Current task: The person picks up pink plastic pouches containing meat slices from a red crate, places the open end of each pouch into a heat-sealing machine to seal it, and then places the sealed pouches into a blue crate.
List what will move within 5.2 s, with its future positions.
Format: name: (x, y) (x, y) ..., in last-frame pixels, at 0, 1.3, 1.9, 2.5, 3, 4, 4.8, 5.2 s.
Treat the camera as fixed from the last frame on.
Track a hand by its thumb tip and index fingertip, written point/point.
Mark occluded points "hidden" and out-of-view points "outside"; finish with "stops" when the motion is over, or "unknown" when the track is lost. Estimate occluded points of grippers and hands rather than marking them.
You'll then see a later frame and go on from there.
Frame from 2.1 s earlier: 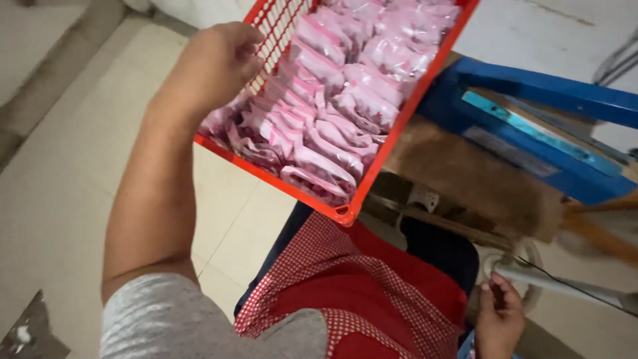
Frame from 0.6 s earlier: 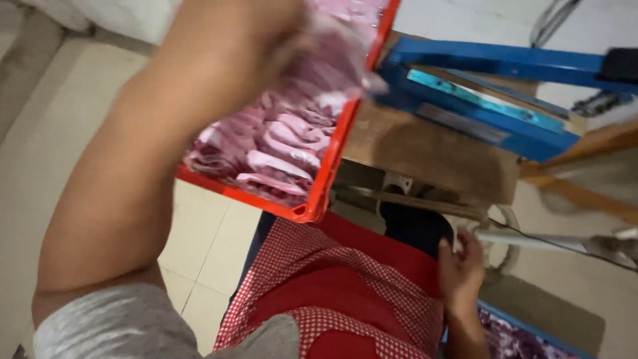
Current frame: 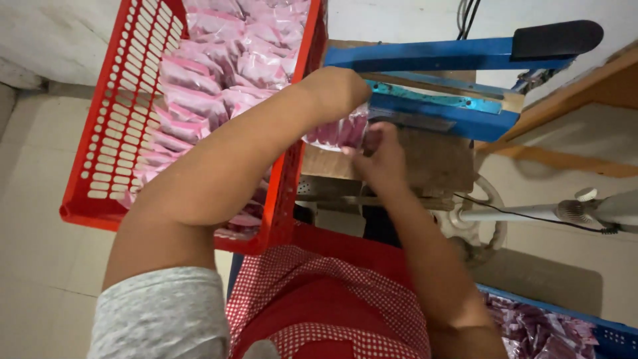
pink pouch of meat slices: (339, 130) (418, 206) (452, 151) (422, 99) (425, 112) (423, 112) (413, 132) (425, 159)
pink pouch of meat slices: (327, 132) (334, 121) stops
blue heat sealer lever with black grip: (469, 53) (469, 53) (469, 53) (457, 51) (427, 77) (426, 76) (456, 54) (456, 54)
left hand: (350, 103)/(352, 106) (388, 176)/(384, 170) (419, 154)/(403, 115) (396, 53)/(391, 33) (488, 38)/(465, 38) (458, 53)/(455, 55) unknown
right hand: (338, 149)/(368, 126) (409, 217)/(415, 182) (437, 162)/(446, 136) (418, 111)/(418, 102) (420, 113)/(413, 103) (419, 112)/(413, 102) (417, 141)/(420, 132) (354, 131)/(365, 131)

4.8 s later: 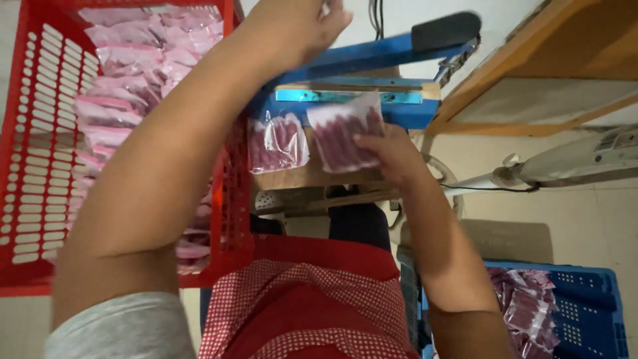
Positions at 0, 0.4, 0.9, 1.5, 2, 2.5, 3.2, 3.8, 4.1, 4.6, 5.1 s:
pink pouch of meat slices: (347, 133) (366, 156) stops
pink pouch of meat slices: (277, 143) (277, 143) (290, 146) (342, 144) (363, 157) (356, 108) (362, 118) (361, 120) (355, 118) (356, 109) (341, 146)
blue heat sealer lever with black grip: (369, 54) (369, 54) (369, 54) (369, 54) (369, 54) (369, 54) (360, 79) (359, 80) (357, 80) (378, 56) (378, 56)
right hand: (356, 139)/(358, 129) (296, 139)/(308, 137) (288, 152)/(301, 137) (369, 114)/(364, 110) (362, 172)/(362, 149) (363, 111)/(359, 109) (367, 115)/(354, 106) (366, 118)/(353, 110) (363, 121)/(351, 112) (366, 112)/(360, 110) (366, 128)/(380, 103)

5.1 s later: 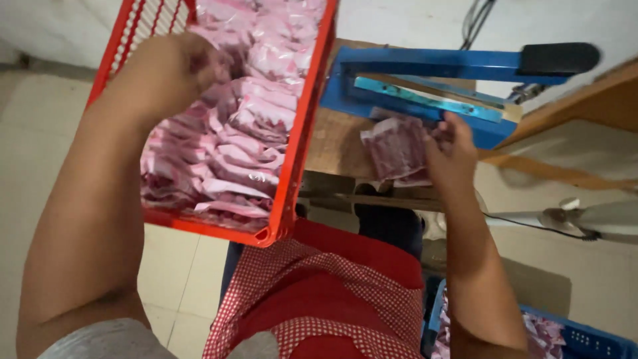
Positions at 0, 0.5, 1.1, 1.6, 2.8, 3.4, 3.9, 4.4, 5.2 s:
pink pouch of meat slices: hidden hidden (234, 212) (250, 213) (394, 141) (383, 160) (436, 159) (421, 149) (421, 166)
pink pouch of meat slices: hidden hidden (236, 195) (250, 204) (362, 160) (329, 144) (346, 120) (346, 111) (346, 111)
left hand: (213, 72)/(210, 69) (177, 134)/(200, 109) (212, 223)/(229, 184) (237, 219)/(251, 197) (384, 129)/(384, 126) (377, 120)/(362, 114) (350, 106)/(347, 93) (428, 164)/(416, 141) (412, 136)/(414, 130)
right hand: (427, 135)/(447, 114) (423, 170)/(432, 152) (411, 208)/(413, 194) (401, 221)/(401, 208) (378, 176)/(385, 155) (401, 166)/(405, 143) (468, 166)/(460, 146) (456, 163)/(452, 135) (457, 160)/(453, 146)

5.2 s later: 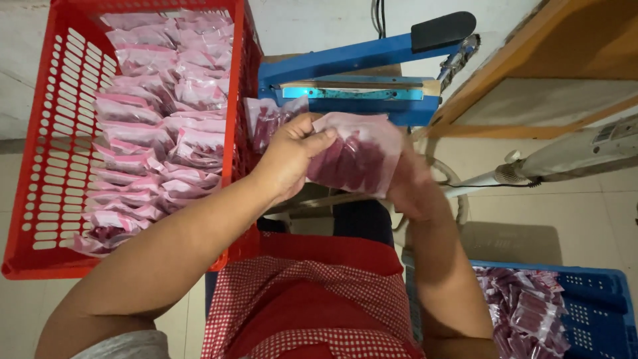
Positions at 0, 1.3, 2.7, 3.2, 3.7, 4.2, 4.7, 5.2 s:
pink pouch of meat slices: (354, 155) (363, 109) (372, 122) (362, 112) (319, 149) (362, 171) (378, 153) (300, 156)
pink pouch of meat slices: (271, 120) (271, 120) (271, 120) (271, 120) (271, 120) (292, 131) (295, 117) (293, 92)
blue heat sealer lever with black grip: (369, 53) (369, 53) (359, 82) (380, 57) stops
left hand: (339, 129)/(340, 123) (335, 63)/(329, 63) (396, 47)/(397, 51) (417, 4)/(398, 16) (304, 31)/(298, 41) (288, 107)/(289, 113) (302, 109)/(297, 109) (290, 84)/(301, 105)
right hand: (381, 141)/(375, 129) (373, 112)/(368, 107) (375, 112)/(369, 109) (375, 112)/(368, 112) (326, 155)/(326, 139) (366, 184)/(364, 170) (382, 166)/(379, 155) (339, 118)/(338, 70)

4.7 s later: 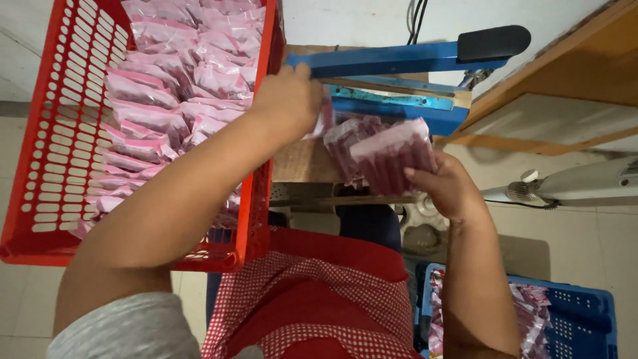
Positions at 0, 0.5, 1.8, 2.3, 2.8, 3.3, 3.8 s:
pink pouch of meat slices: (395, 158) (316, 154) stops
pink pouch of meat slices: (319, 115) (341, 95) (398, 138) (391, 110) (394, 112) (400, 125) (399, 124)
blue heat sealer lever with black grip: (411, 57) (411, 57) (411, 57) (411, 57) (418, 61) (386, 85) (384, 82)
left hand: (325, 106)/(319, 105) (332, 84)/(340, 107) (368, 101)/(370, 108) (363, 102)/(356, 96) (452, 16)/(439, 7) (452, 50)/(437, 50) (439, 55)/(430, 56)
right hand: (402, 174)/(400, 162) (380, 127)/(379, 72) (396, 146)/(399, 128) (389, 112)/(389, 106) (400, 117)/(393, 110) stops

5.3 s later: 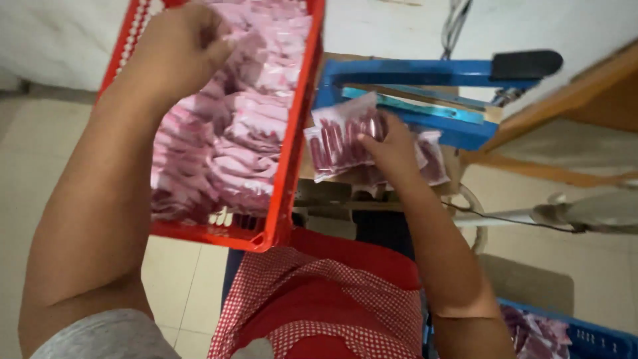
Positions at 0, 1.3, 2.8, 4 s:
pink pouch of meat slices: (324, 160) (324, 160) (325, 155) (384, 162)
pink pouch of meat slices: (347, 132) (352, 140) (334, 141) (391, 149)
bunch of pink meat pouches: (242, 187) (264, 186) (236, 159) (226, 141)
left hand: (227, 47)/(219, 53) (267, 186)/(268, 170) (209, 144)/(199, 147) (197, 109)/(184, 113)
right hand: (361, 138)/(371, 119) (390, 191)/(394, 174) (341, 146)/(347, 144) (401, 154)/(414, 144)

